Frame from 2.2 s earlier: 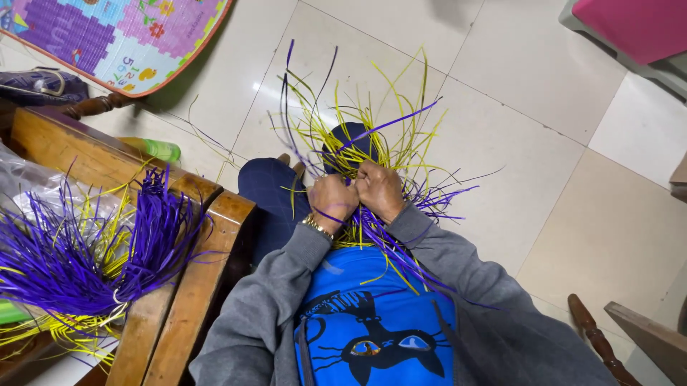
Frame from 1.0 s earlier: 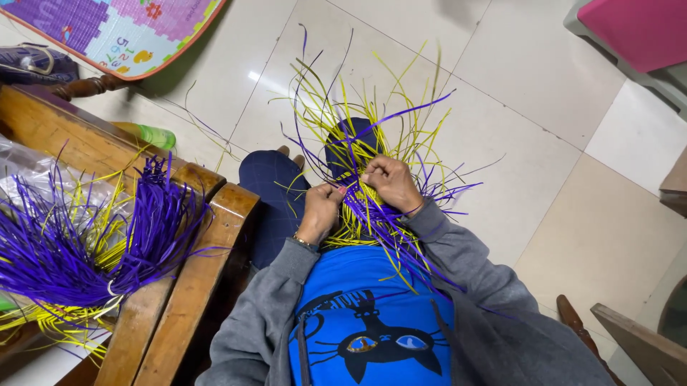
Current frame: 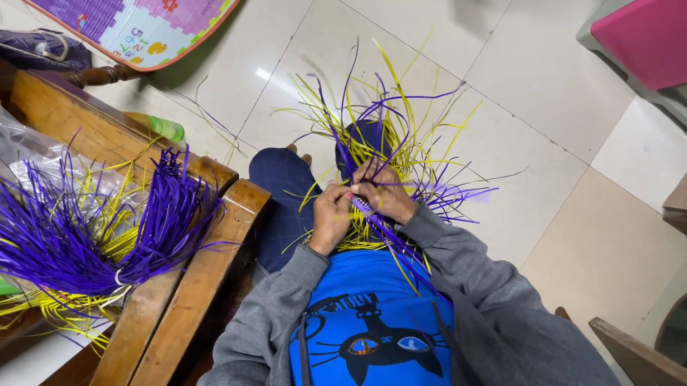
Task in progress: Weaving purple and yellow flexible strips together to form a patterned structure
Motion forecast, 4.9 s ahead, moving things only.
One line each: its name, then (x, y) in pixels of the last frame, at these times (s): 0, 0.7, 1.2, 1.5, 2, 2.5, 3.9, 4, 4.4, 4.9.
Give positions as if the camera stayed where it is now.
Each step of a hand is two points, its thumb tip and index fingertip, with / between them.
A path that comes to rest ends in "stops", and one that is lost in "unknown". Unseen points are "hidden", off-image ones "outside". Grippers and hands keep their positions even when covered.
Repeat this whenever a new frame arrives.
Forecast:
right hand: (355, 184)/(355, 185) (352, 189)/(358, 179) (360, 197)/(358, 199) (353, 186)/(354, 182) (354, 183)/(350, 179) (355, 183)/(350, 182) (353, 183)/(351, 180) (352, 181)/(349, 178) (352, 192)/(350, 190) (354, 179)/(356, 180)

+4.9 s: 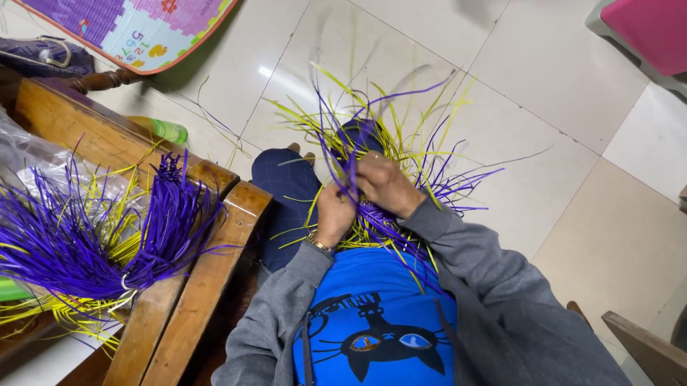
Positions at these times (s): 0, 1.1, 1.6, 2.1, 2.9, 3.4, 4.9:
purple and yellow woven strip piece: (370, 202) (369, 200) (369, 199) (373, 198) (375, 200) (377, 203) (387, 192)
left hand: (351, 191)/(353, 194) (347, 187)/(352, 189) (353, 188)/(356, 188) (353, 190)/(358, 194) (362, 189)/(360, 193) (369, 215)/(357, 202) (372, 186)/(375, 192)
right hand: (352, 176)/(354, 177) (357, 193)/(349, 190) (356, 179)/(356, 178) (369, 195)/(364, 185) (360, 185)/(359, 183) (361, 188)/(360, 194) (525, 185)/(485, 194)

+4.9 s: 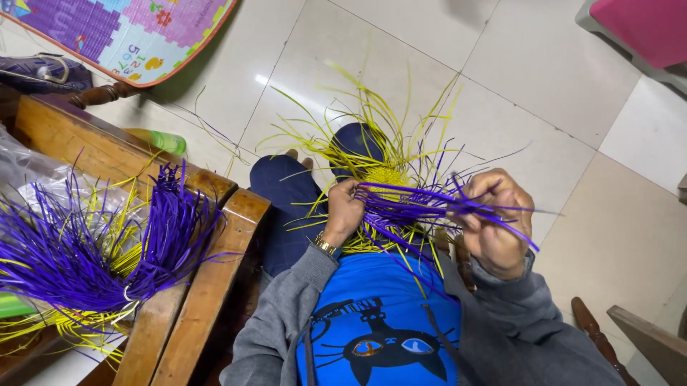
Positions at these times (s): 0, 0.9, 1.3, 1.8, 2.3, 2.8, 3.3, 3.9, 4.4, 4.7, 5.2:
left hand: (368, 190)/(370, 195) (364, 185)/(361, 180) (363, 191)/(360, 182) (367, 185)/(361, 189) (359, 189)/(354, 192) (357, 188)/(362, 195) (357, 190)/(361, 193) (352, 188)/(355, 191) stops
right hand: (515, 184)/(477, 194) (366, 189)/(365, 186) (373, 184)/(360, 177) (325, 263)/(330, 268) (381, 196)/(388, 206) (377, 199)/(375, 204) (459, 159)/(436, 191) (357, 181)/(359, 184) (354, 181)/(352, 177) (371, 215)/(357, 196) (360, 178)/(360, 178)

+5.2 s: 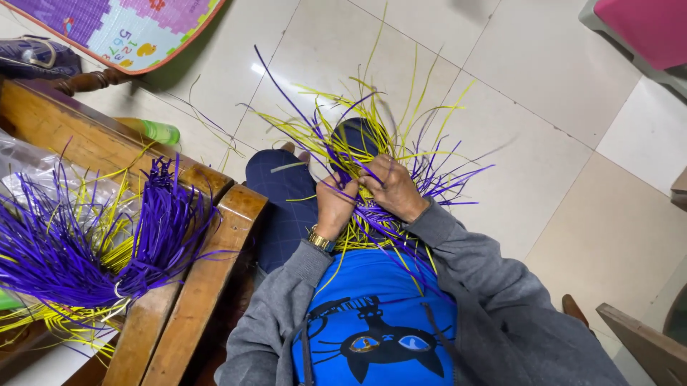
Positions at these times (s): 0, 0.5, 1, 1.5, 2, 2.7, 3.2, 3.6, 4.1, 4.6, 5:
left hand: (353, 183)/(356, 187) (356, 184)/(360, 189) (359, 185)/(357, 188) (357, 181)/(364, 188) (362, 182)/(364, 185) (354, 190)/(354, 197) (349, 196)/(352, 202) (345, 190)/(349, 197) (345, 193)/(350, 200) (344, 195)/(353, 196) (354, 195)/(353, 201)
right hand: (361, 175)/(361, 175) (368, 194)/(367, 198) (365, 178)/(365, 185) (359, 185)/(356, 181) (486, 290)/(447, 287) (374, 190)/(369, 183) (372, 192)/(353, 183) (363, 183)/(349, 176) (364, 183)/(355, 180) (355, 193)/(354, 194) (347, 179)/(345, 180)

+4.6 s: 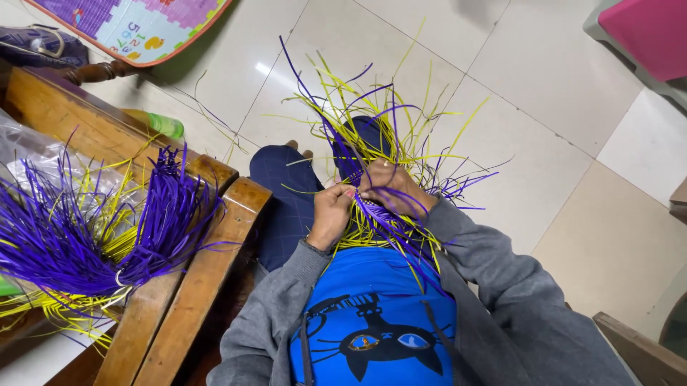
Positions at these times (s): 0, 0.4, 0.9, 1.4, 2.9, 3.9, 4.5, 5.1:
purple and yellow woven strip piece: (370, 199) (373, 201) (372, 198) (372, 201) (373, 200) (376, 203) (377, 196) (385, 193)
left hand: (349, 194)/(358, 195) (359, 194)/(357, 200) (346, 197)/(353, 196) (352, 192)/(356, 189) (351, 188)/(354, 195) (359, 189)/(358, 197) (355, 162)/(361, 178) (362, 181)/(359, 188)
right hand: (360, 192)/(359, 193) (353, 177)/(351, 178) (365, 195)/(354, 194) (356, 183)/(360, 182) (366, 190)/(361, 193) (362, 180)/(358, 181) (378, 263)/(375, 217) (390, 264)/(367, 222)

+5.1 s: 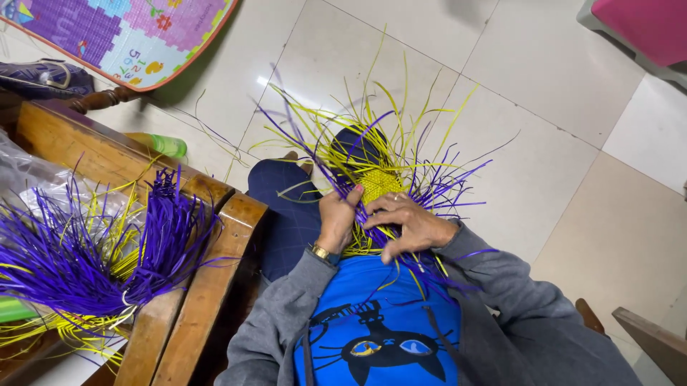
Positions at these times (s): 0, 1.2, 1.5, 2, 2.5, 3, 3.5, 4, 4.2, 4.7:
purple and yellow woven strip piece: (379, 197) (373, 197) (385, 199) (374, 197) (372, 197) (365, 195) (364, 198) (363, 204) stops
left hand: (357, 186)/(355, 193) (355, 178)/(356, 183) (365, 186)/(359, 192) (360, 188)/(353, 190) (365, 177)/(359, 185) (317, 223)/(317, 226) (344, 193)/(348, 198) (344, 198)/(348, 196) stops
right hand: (385, 267)/(361, 227) (357, 185)/(365, 187) (337, 278)/(327, 271) (357, 208)/(363, 170) (357, 211)/(363, 174) (355, 217)/(360, 179) (362, 201)/(360, 180) (349, 190)/(345, 185) (345, 191)/(344, 192) (349, 187)/(347, 186)

